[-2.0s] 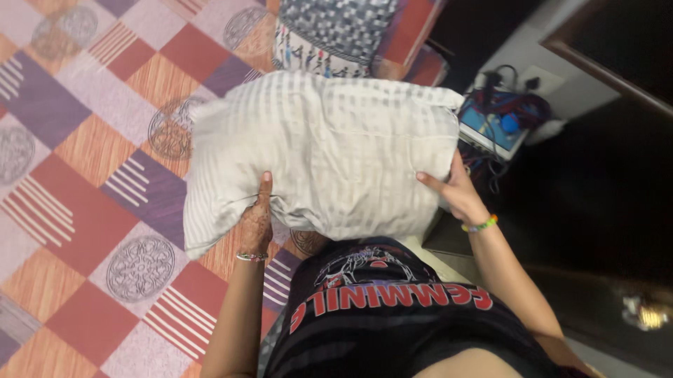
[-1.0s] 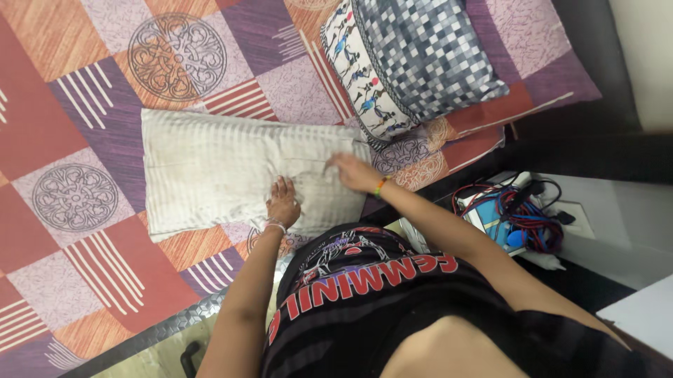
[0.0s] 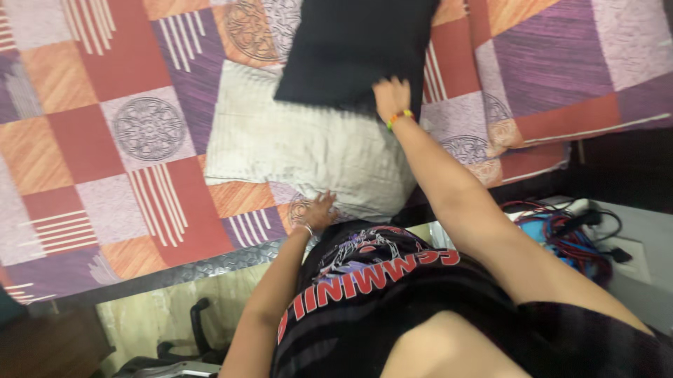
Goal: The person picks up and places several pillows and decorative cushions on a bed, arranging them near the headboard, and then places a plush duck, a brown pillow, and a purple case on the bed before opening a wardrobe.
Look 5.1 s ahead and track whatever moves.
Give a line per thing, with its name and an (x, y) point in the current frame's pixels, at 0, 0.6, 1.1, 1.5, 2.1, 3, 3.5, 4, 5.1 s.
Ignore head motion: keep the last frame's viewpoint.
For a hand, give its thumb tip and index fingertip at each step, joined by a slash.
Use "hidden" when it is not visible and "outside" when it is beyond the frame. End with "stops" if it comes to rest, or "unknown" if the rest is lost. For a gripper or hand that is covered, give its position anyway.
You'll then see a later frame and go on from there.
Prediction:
white striped pillow: (305, 147) (309, 158) (312, 161) (293, 164) (301, 166) (551, 185) (569, 104) outside (651, 65)
pink patchwork pillow: (568, 68) (568, 68) (568, 68) (555, 47) (427, 63) (560, 2) stops
left hand: (338, 213)/(336, 190) (301, 186)/(307, 184) (294, 172)/(296, 151) (296, 170)/(292, 176) (300, 176)/(286, 196) (374, 142)/(372, 119) outside outside outside
right hand: (378, 89)/(373, 84) (460, 202)/(468, 183) (551, 142)/(552, 130) (612, 62)/outside (391, 159)/(397, 127) (536, 188)/(562, 175) (588, 160)/(606, 141) outside (537, 96)/(550, 72)

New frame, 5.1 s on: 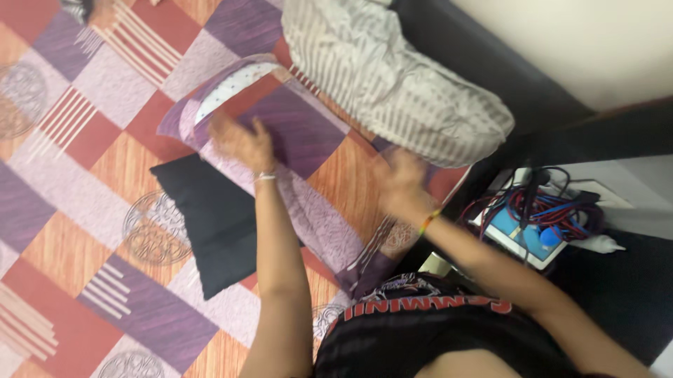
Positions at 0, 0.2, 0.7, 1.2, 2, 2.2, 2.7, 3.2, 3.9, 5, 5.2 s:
checkered cushion with black back: (216, 223) (216, 223) (216, 223) (216, 223) (291, 169) (334, 171) (348, 189) (326, 210) (334, 185) outside outside
pink patchwork pillow: (300, 163) (287, 186) (370, 150) (364, 177) (380, 333) (380, 333) (380, 333) (380, 333) (380, 333) (380, 333) hidden
left hand: (262, 115)/(227, 109) (240, 134)/(197, 148) (354, 98)/(346, 78) (320, 230)/(304, 224) (323, 212)/(299, 203) (378, 208)/(357, 188) (391, 232)/(386, 215) (370, 253)/(350, 234) (359, 191)/(331, 167) outside outside
right hand: (388, 183)/(382, 158) (367, 270)/(330, 272) (465, 185)/(473, 166) (473, 176)/(482, 159) (404, 210)/(399, 198) (386, 220)/(393, 176) (392, 185)/(393, 179) (393, 193)/(389, 175) (390, 170)/(398, 154) outside outside

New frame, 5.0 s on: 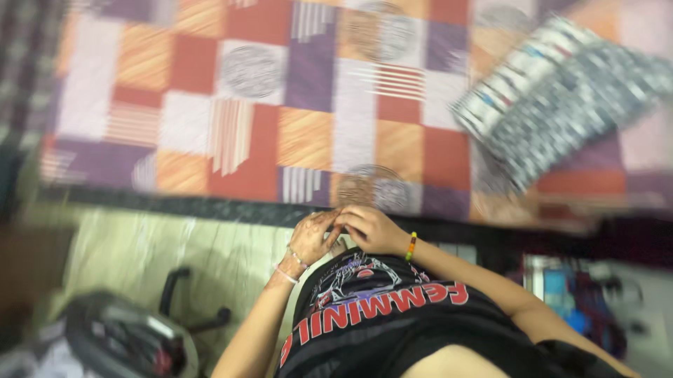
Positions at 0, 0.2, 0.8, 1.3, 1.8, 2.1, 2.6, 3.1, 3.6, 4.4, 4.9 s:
left hand: (340, 228)/(341, 212) (270, 256)/(264, 232) (73, 347)/(40, 341) outside outside outside outside outside outside outside outside
right hand: (350, 229)/(339, 221) (275, 257)/(258, 258) (54, 348)/(28, 364) outside outside outside outside outside outside outside outside

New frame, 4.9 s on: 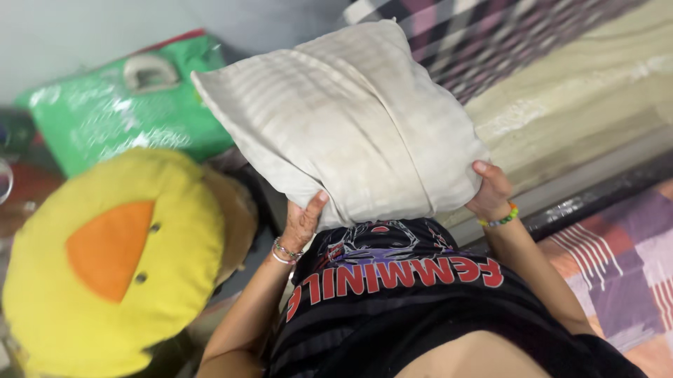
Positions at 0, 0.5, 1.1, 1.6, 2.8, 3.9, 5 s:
white striped pillow: (352, 131) (590, 42) outside outside outside outside outside
left hand: (326, 195)/(322, 173) (563, 107)/(549, 81) outside outside outside outside outside
right hand: (480, 164)/(452, 139) (660, 119)/(670, 90) outside outside outside outside outside

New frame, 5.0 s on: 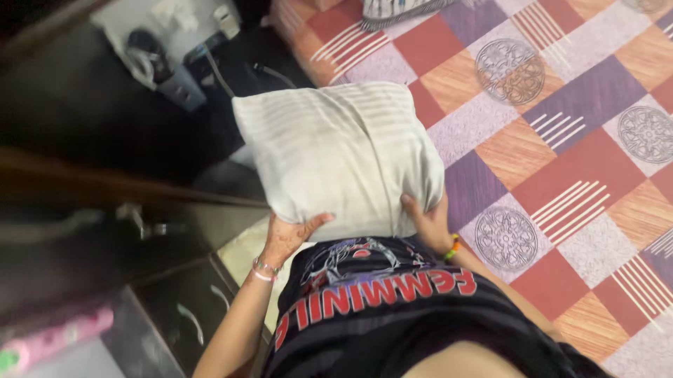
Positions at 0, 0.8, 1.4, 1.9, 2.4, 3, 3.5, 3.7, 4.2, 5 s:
white striped pillow: (342, 160) outside outside outside outside outside outside outside outside outside
checkered cushion with open black back: (405, 11) (405, 11) outside (479, 6) (494, 15) stops
pink patchwork pillow with open end: hidden outside outside outside outside outside outside outside (477, 19) (477, 19)
left hand: (332, 218)/(314, 197) outside (299, 1)/outside outside outside (264, 23)/(282, 13) outside outside outside outside
right hand: (408, 197)/(418, 176) outside outside (478, 88)/(484, 68) (444, 13)/(452, 11) outside outside (463, 22)/(460, 9) (425, 46)/(439, 38) outside

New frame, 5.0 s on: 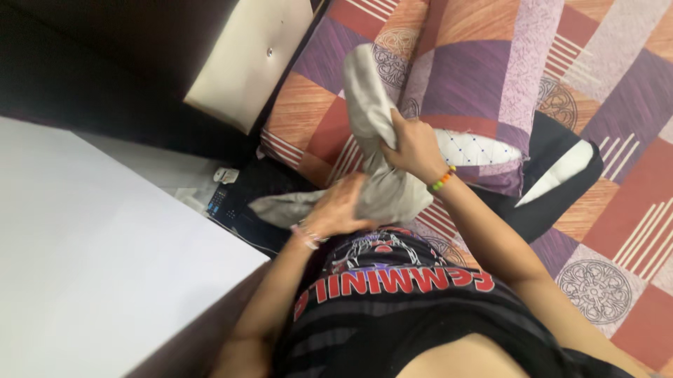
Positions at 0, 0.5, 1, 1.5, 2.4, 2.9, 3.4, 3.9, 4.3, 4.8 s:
white striped pillow: (373, 168) (381, 77) (306, 17) (317, 8) (321, 21) (310, 26) stops
checkered cushion with open black back: (549, 173) (549, 173) (549, 173) (549, 173) (549, 173) (549, 173) (549, 173) (526, 162) (558, 140) (476, 54)
pink patchwork pillow with open end: (484, 94) (484, 94) (484, 94) (484, 94) (471, 70) (385, 39) (395, 27) (379, 36) (439, 28) (439, 28)
left hand: (372, 225)/(360, 174) (318, 172)/(305, 156) (276, 95)/(250, 75) (297, 89)/(274, 85) (289, 97)/(254, 96) (368, 90)/(346, 62) (357, 107)/(338, 84) (313, 89)/(286, 74) (466, 176)/(474, 131) (453, 41)/(424, 17)
right hand: (380, 145)/(388, 113) (413, 16)/outside outside (320, 18)/(297, 9) (495, 89)/(509, 99) (356, 46)/(363, 53) (466, 174)/(465, 163) (549, 200)/(582, 211) (539, 176)/(543, 171) (487, 180)/(487, 170)

